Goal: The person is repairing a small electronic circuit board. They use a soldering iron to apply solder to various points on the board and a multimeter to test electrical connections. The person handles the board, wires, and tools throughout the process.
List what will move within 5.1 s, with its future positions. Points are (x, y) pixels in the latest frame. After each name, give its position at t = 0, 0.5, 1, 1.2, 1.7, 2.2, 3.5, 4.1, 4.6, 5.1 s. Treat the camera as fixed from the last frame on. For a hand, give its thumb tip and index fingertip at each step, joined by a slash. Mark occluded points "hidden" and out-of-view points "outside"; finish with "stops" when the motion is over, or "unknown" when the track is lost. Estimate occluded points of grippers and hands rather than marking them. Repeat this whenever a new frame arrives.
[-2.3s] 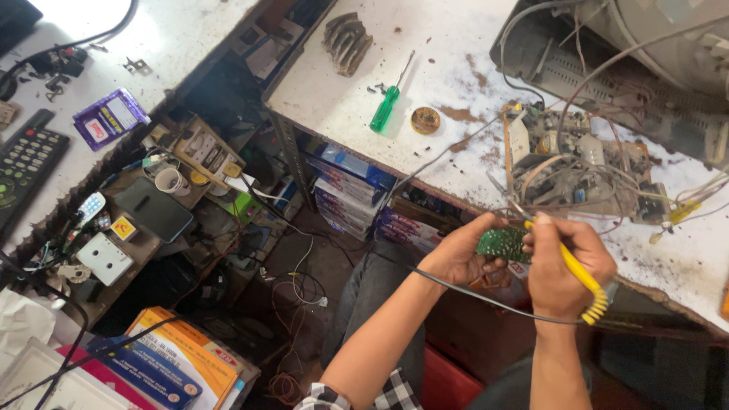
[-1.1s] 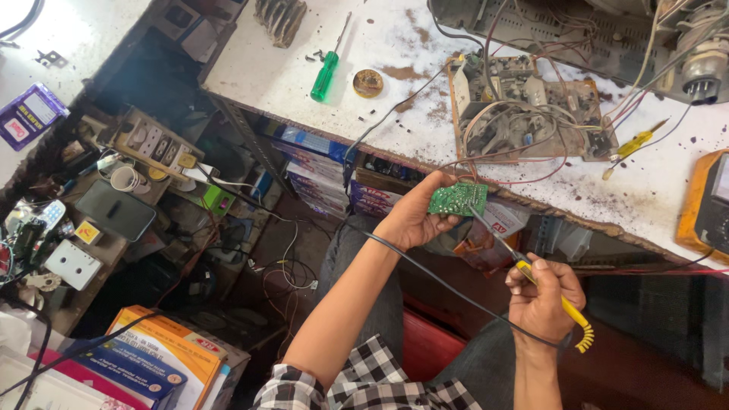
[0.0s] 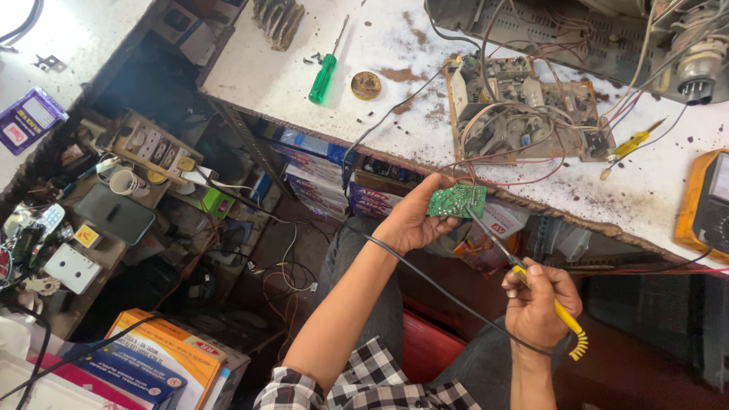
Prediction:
yellow soldering iron: (526, 277) (547, 282) (530, 278) (530, 278) (527, 278) (548, 284) (272, 83) stops
small green circuit board: (457, 202) (457, 203) (461, 203) (461, 203) (460, 204) (462, 206) (452, 227) stops
left hand: (449, 179)/(459, 187) (448, 180)/(456, 187) (449, 182)/(457, 190) (450, 182)/(457, 191) (449, 182)/(457, 191) (449, 182)/(459, 189) (463, 231)/(457, 225) (453, 243)/(449, 230) (407, 243)/(406, 238) (394, 244)/(394, 243)
right hand: (537, 270)/(530, 267) (560, 276)/(554, 272) (543, 274)/(537, 271) (542, 273)/(536, 271) (540, 273)/(535, 270) (566, 281)/(548, 281) (373, 116)/(375, 108) (398, 71)/(394, 69) (387, 85)/(388, 79) (387, 81)/(386, 78)

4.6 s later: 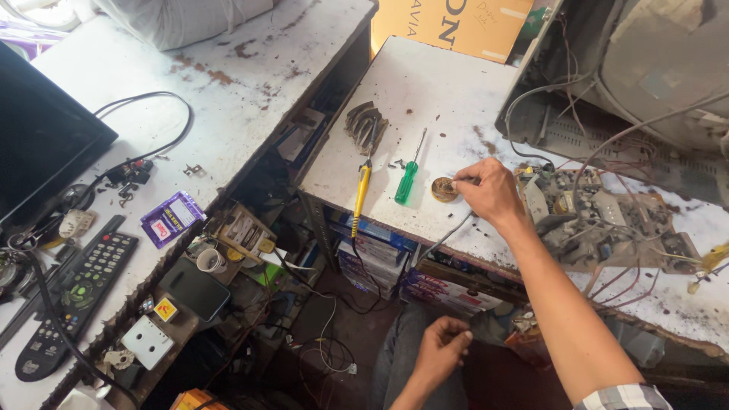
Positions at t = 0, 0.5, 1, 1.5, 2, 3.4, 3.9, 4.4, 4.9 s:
small green circuit board: (524, 325) (524, 325) (525, 326) (527, 328) (528, 330) (512, 325) stops
left hand: (470, 336)/(468, 331) (455, 335)/(454, 334) (474, 345)/(471, 339) (487, 331)/(483, 327) (518, 324)/(527, 318) (510, 338)/(496, 304) (496, 314)/(491, 299) (489, 310)/(494, 297) (495, 313)/(499, 297)
right hand: (458, 185)/(458, 179) (458, 182)/(456, 179) (480, 205)/(476, 207) unknown

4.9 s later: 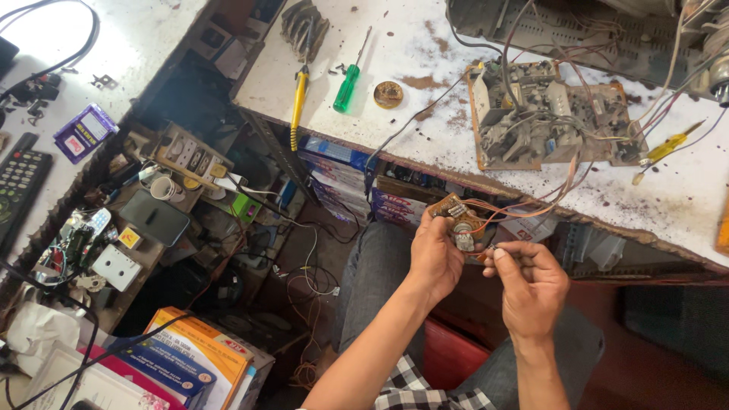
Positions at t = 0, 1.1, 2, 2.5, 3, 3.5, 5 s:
small green circuit board: (459, 223) (467, 225) (468, 233) (469, 232) (470, 234) (469, 234) (464, 231)
left hand: (448, 218)/(453, 203) (465, 242)/(461, 197) (469, 253)/(469, 209) (471, 253)/(469, 211) (469, 253)/(470, 214) (469, 253)/(470, 212) (453, 253)/(464, 209)
right hand: (500, 253)/(502, 246) (470, 242)/(476, 231) (466, 245)/(472, 241) (468, 247)/(473, 240) (474, 245)/(479, 240) (469, 247)/(476, 239) (463, 242)/(471, 237)

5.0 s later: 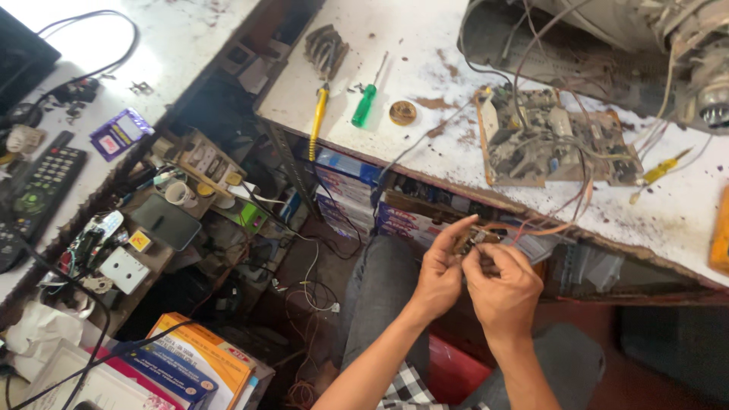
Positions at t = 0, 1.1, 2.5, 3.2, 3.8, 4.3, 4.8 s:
small green circuit board: (474, 240) (480, 249) (491, 223) (490, 228) (494, 230) (493, 231) (487, 232)
left hand: (462, 262)/(474, 219) (467, 256)/(460, 218) (480, 240)/(483, 234) (491, 248)/(498, 233) (499, 247)/(505, 234) (498, 248)/(506, 237) (491, 247)/(505, 233)
right hand: (473, 250)/(481, 245) (520, 261)/(519, 253) (537, 222)/(544, 220) (522, 231)/(523, 220) (522, 230)/(522, 218) (522, 230)/(521, 219) (514, 225)/(511, 218)

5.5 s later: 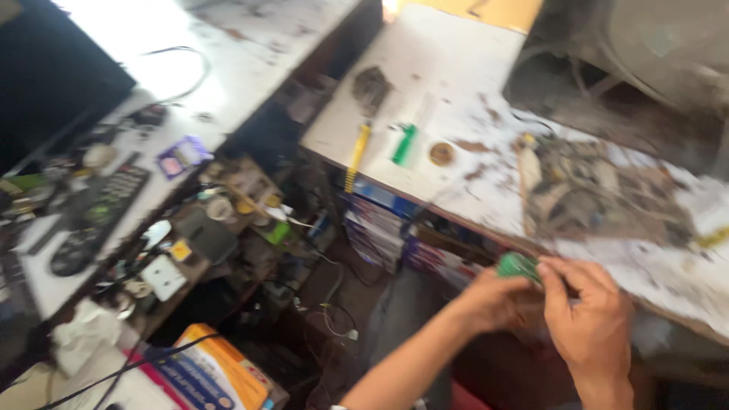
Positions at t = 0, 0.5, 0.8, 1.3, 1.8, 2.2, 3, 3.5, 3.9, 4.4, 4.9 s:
yellow soldering iron: (362, 139) (362, 139) (355, 125) (563, 242) (538, 239) (534, 232) (532, 244) (528, 240) (513, 232) stops
small green circuit board: (519, 269) (550, 316) (545, 275) (527, 293) (521, 283) (518, 281) (519, 284) (517, 285) (510, 289) stops
left hand: (531, 280)/(536, 269) (539, 270)/(544, 262) (541, 279)/(547, 264) (552, 306)/(546, 301) (547, 293)/(540, 296) (546, 293)/(541, 290) (546, 296)/(538, 298) (542, 297)/(538, 298) (543, 294)/(542, 295) stops
right hand: (547, 267)/(551, 256) (382, 208)/(370, 167) (349, 162)/(355, 141) (594, 256)/(567, 233) (529, 231)/(532, 222) (525, 222)/(528, 216) (526, 235)/(527, 232) (520, 231)/(522, 228) (505, 222)/(504, 219) (504, 215)/(504, 214) (513, 216)/(510, 220)

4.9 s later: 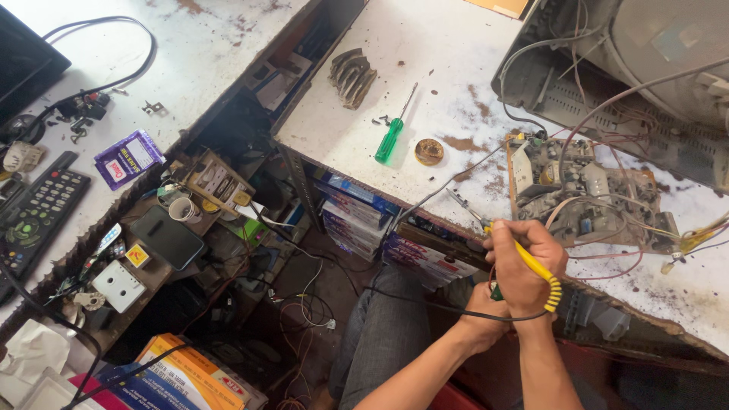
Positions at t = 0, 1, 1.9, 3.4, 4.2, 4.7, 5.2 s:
yellow soldering iron: (508, 241) (493, 197) (667, 334) (595, 361) stops
small green circuit board: (497, 292) (539, 298) (531, 281) (518, 268) stops
left hand: (528, 297)/(529, 296) (530, 301)/(528, 296) (524, 288)/(540, 279) (517, 271)/(527, 266) stops
right hand: (501, 223)/(498, 227) (488, 178)/(481, 190) (691, 332)/(670, 346) (612, 358)/(605, 354) stops

